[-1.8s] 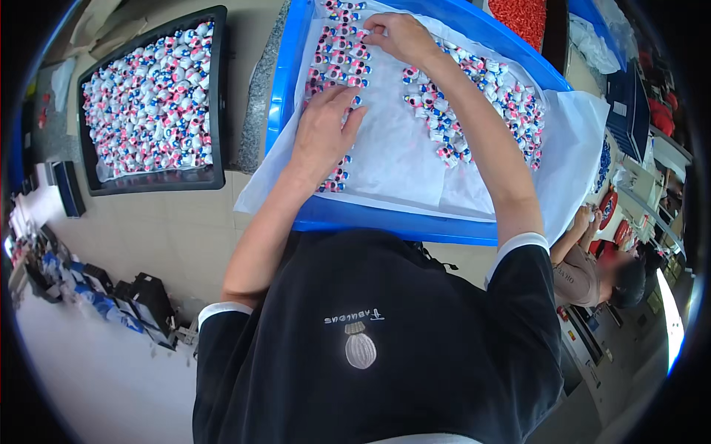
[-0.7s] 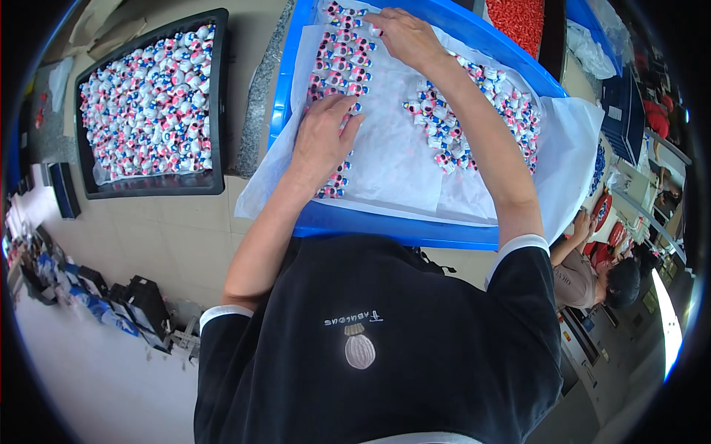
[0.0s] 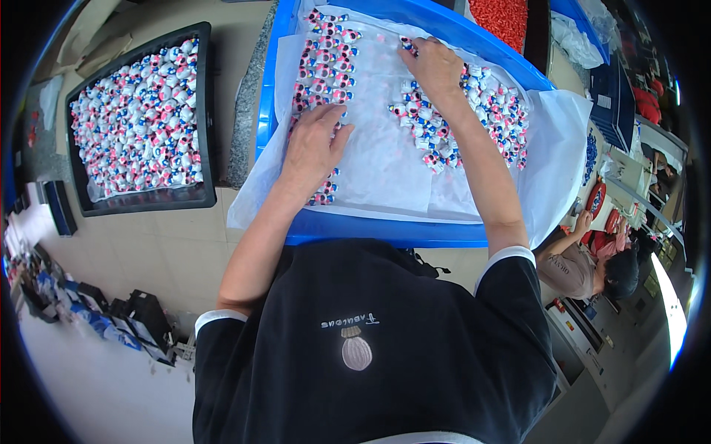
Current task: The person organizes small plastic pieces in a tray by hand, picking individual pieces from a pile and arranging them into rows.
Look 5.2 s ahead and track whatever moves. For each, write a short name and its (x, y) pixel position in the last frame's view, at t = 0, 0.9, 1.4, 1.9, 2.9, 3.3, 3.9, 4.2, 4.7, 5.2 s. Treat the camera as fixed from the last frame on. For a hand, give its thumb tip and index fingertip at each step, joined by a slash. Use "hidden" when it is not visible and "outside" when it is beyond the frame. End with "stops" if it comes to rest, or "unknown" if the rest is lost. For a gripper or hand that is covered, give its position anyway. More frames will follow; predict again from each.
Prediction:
white, pink and blue plastic figure: (408, 46) (354, 24) (354, 24) hidden hidden hidden hidden hidden hidden hidden
white, pink and blue plastic figure: hidden hidden hidden (394, 149) (338, 198) (344, 200) stops
white, pink and blue plastic figure: hidden hidden (398, 110) (398, 110) (398, 110) (397, 113) (343, 183) stops
white, pink and blue plastic figure: hidden hidden hidden hidden hidden hidden (396, 104) (396, 104) (393, 107) (345, 169)
left hand: (350, 127)/(342, 107) (352, 127)/(344, 107) (379, 147)/(371, 130) (392, 149)/(385, 138) (374, 254)/(345, 215) (374, 240)/(346, 203) (376, 249)/(346, 209) (376, 247)/(345, 208) (378, 248)/(347, 205) (377, 245)/(349, 203)
right hand: (404, 53)/(416, 48) (372, 20)/(376, 37) (420, 129)/(420, 93) (386, 161)/(386, 129) (345, 199)/(336, 189) (388, 126)/(389, 112) (348, 188)/(340, 174) (347, 183)/(342, 173) (398, 104)/(400, 98) (358, 166)/(343, 162)

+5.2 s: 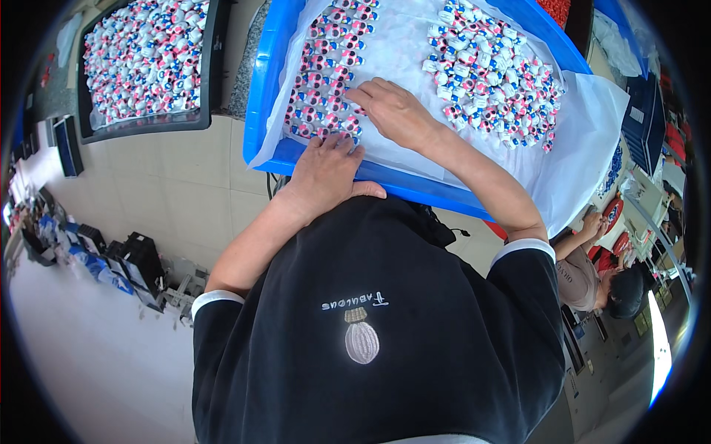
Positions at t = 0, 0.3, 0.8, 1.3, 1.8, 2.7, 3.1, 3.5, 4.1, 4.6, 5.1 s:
white, pink and blue plastic figure: hidden hidden hidden hidden hidden hidden hidden hidden (438, 76) (387, 54) (381, 60)
left hand: (380, 194)/(356, 146) (388, 156)/(375, 125) (353, 107)/(354, 106) (368, 138)/(359, 113) (372, 132)/(364, 106) (371, 136)/(362, 111) stops
right hand: (371, 108)/(355, 100) (407, 92)/(401, 76) (450, 72)/(447, 66) (378, 93)/(375, 81) (402, 82)/(406, 74) (366, 85)/(375, 70) (367, 81)/(377, 65) (365, 79)/(373, 62) (435, 88)/(441, 74) (386, 53)/(386, 53) (390, 67)/(381, 49)

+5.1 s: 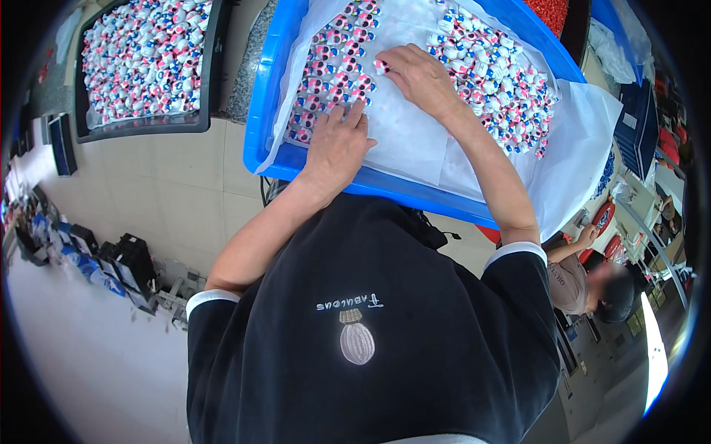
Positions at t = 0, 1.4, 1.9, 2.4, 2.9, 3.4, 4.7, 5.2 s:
white, pink and blue plastic figure: hidden hidden hidden (433, 42) (383, 34) stops
white, pink and blue plastic figure: hidden hidden hidden hidden hidden hidden (447, 11) (403, 10)
right hand: (389, 74)/(381, 56) (386, 62)/(384, 42) (383, 61)/(383, 44) (434, 50)/(437, 35) (386, 45)/(386, 27) (396, 44)/(395, 29) (452, 24)/(446, 10) (403, 17)/(402, 9)

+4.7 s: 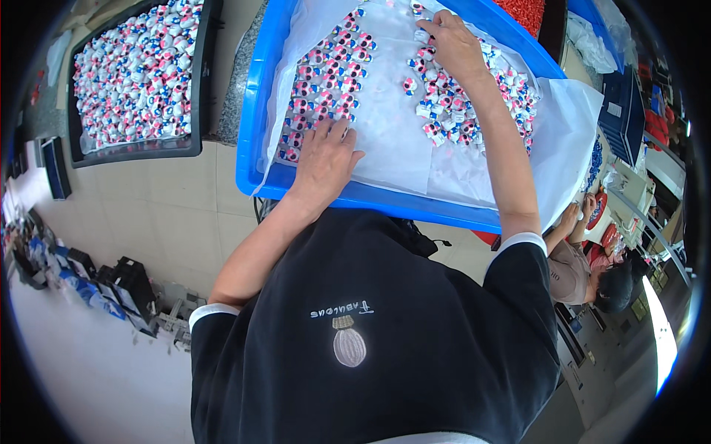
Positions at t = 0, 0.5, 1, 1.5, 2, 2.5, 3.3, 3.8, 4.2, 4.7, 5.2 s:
white, pink and blue plastic figure: (424, 22) (381, 24) (369, 24) stops
white, pink and blue plastic figure: (410, 85) (410, 85) (410, 85) (408, 78) (373, 11) (368, 13) (372, 17) stops
white, pink and blue plastic figure: hidden hidden hidden hidden hidden hidden (430, 29) outside (379, 2) (373, 2) (373, 2)
right hand: (431, 34)/(423, 20) (382, 30)/(381, 22) (371, 29)/(373, 20) (405, 84)/(409, 74) (372, 12)/(370, 3) (367, 16)/(368, 9) (420, 34)/(430, 26) outside (393, 6)/outside (424, 6)/outside (400, 13)/(410, 1)

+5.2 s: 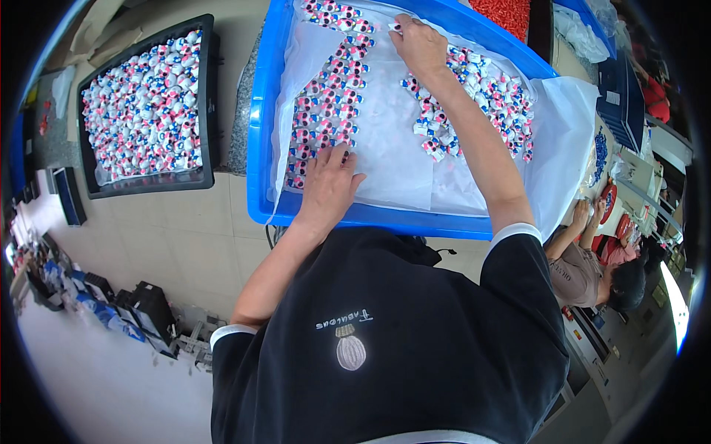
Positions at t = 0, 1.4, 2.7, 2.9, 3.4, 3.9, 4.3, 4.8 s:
left hand: (358, 176)/(352, 157) (304, 167)/(305, 155) (306, 169)/(307, 157) (306, 170)/(306, 158) (304, 170)/(305, 158) (304, 169)/(305, 157) (298, 164)/(299, 154) (294, 160)/(294, 149)
right hand: (390, 33)/(398, 20) (357, 179)/(344, 169) (353, 104)/(355, 79) (354, 102)/(356, 78) (358, 63)/(356, 46) (422, 63)/(425, 46) (441, 97)/(462, 67) (432, 82)/(441, 61)

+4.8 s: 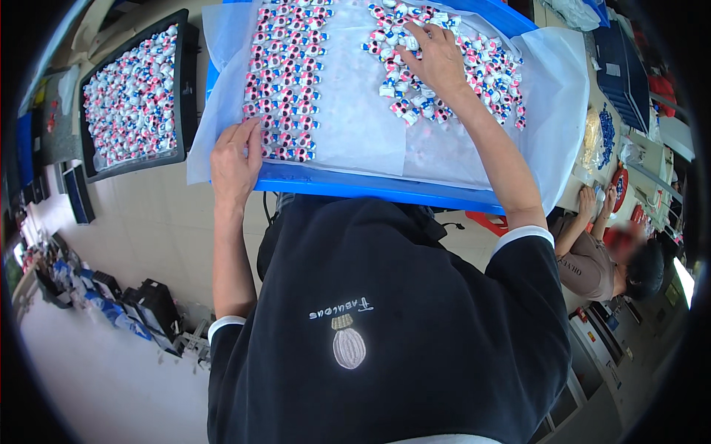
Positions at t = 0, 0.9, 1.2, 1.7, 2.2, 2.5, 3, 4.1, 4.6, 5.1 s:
white, pink and blue plastic figure: hidden (374, 140) (352, 143) (352, 134) (331, 152) (331, 153) (328, 152) hidden (317, 164) (324, 163)
left hand: (256, 128)/(256, 119) (266, 132)/(265, 122) (289, 145)/(287, 132) (287, 154)/(284, 143) (332, 199)/(305, 173) (332, 200)/(305, 174) (334, 197)/(309, 171) (328, 159)/(322, 153) (311, 166)/(317, 155) (347, 182)/(318, 171)
right hand: (401, 47)/(408, 25) (377, 147)/(365, 129) (355, 156)/(339, 128) (345, 146)/(338, 124) (337, 156)/(326, 146) (340, 158)/(329, 148) (341, 152)/(337, 144) (494, 97)/(487, 85) (563, 119)/(562, 118) (492, 82)/(487, 61)

